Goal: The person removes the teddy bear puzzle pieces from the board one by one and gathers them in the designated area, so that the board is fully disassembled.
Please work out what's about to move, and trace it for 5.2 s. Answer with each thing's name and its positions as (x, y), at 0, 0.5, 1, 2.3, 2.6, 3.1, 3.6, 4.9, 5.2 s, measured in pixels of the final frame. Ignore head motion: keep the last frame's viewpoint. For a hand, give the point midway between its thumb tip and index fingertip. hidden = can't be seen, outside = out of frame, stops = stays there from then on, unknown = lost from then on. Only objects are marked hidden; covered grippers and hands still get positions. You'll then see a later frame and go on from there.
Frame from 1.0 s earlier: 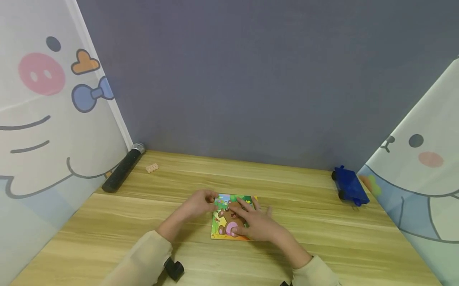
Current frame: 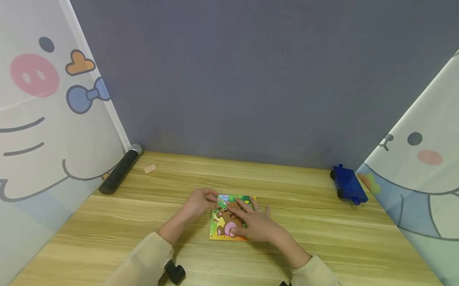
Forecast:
blue sky and green corner puzzle piece: (222, 202) (222, 202) (221, 202) (197, 204) (189, 204) (177, 200) (168, 198) (155, 197) (156, 198)
left hand: (217, 205) (218, 205) (214, 204) (191, 205) (181, 205) (169, 203) (159, 201) (146, 198) (150, 196)
right hand: (227, 222) (228, 220) (230, 220) (239, 219) unknown

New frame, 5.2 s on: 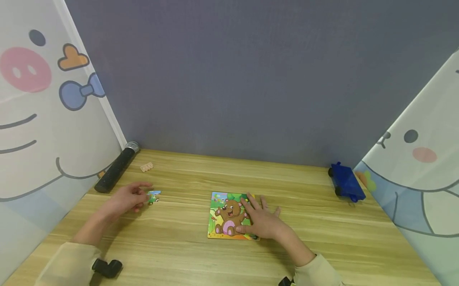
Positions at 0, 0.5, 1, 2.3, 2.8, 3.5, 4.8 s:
puzzle piece with bear forehead and treetops: (233, 199) (233, 199) (233, 199) (233, 199) (233, 199) (232, 199) (211, 197)
left hand: (147, 194) (180, 200) (205, 208) (225, 208) (226, 207) (226, 204) (199, 198)

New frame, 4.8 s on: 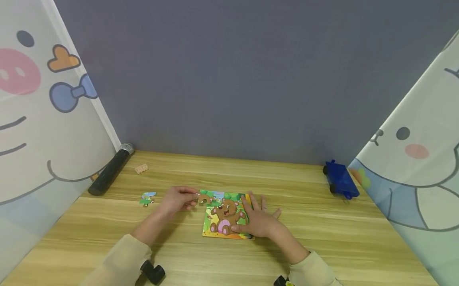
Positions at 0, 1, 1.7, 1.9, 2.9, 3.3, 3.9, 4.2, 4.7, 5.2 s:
puzzle piece with bear forehead and treetops: (207, 197) (178, 197) (168, 198) stops
left hand: (194, 199) (165, 198) (154, 199) (153, 199) (165, 198) (185, 198) (210, 201) (216, 202) (227, 203) (235, 205)

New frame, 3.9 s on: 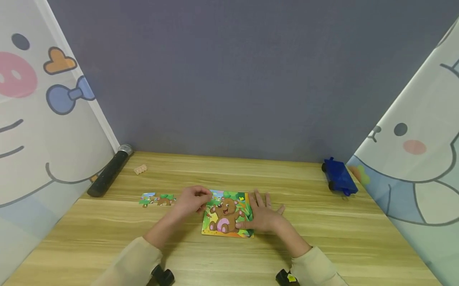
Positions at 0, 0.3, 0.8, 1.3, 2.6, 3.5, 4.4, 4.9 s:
left hand: (209, 200) (215, 201) (225, 202) (234, 204) (236, 204) (236, 202) (235, 200) (227, 196)

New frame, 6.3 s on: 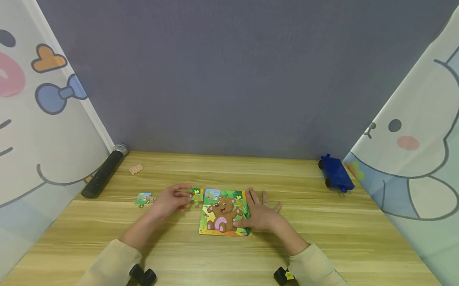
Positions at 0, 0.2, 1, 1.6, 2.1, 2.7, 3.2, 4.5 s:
dark green and yellow corner puzzle piece: (196, 195) (193, 195) (187, 198) stops
left hand: (187, 196) (183, 197) (178, 200) (186, 204) (204, 213) stops

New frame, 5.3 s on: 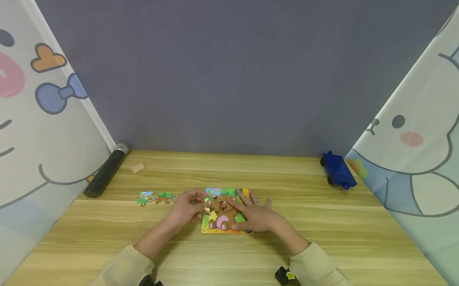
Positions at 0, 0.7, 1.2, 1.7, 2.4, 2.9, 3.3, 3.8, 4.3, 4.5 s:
puzzle piece with brown bear arm: (212, 207) (202, 206) (188, 208) (172, 210) (148, 215) (140, 215) stops
left hand: (205, 204) (193, 203) (180, 206) (163, 209) (138, 214) (129, 214) (126, 213) (139, 208) (180, 208) (192, 209)

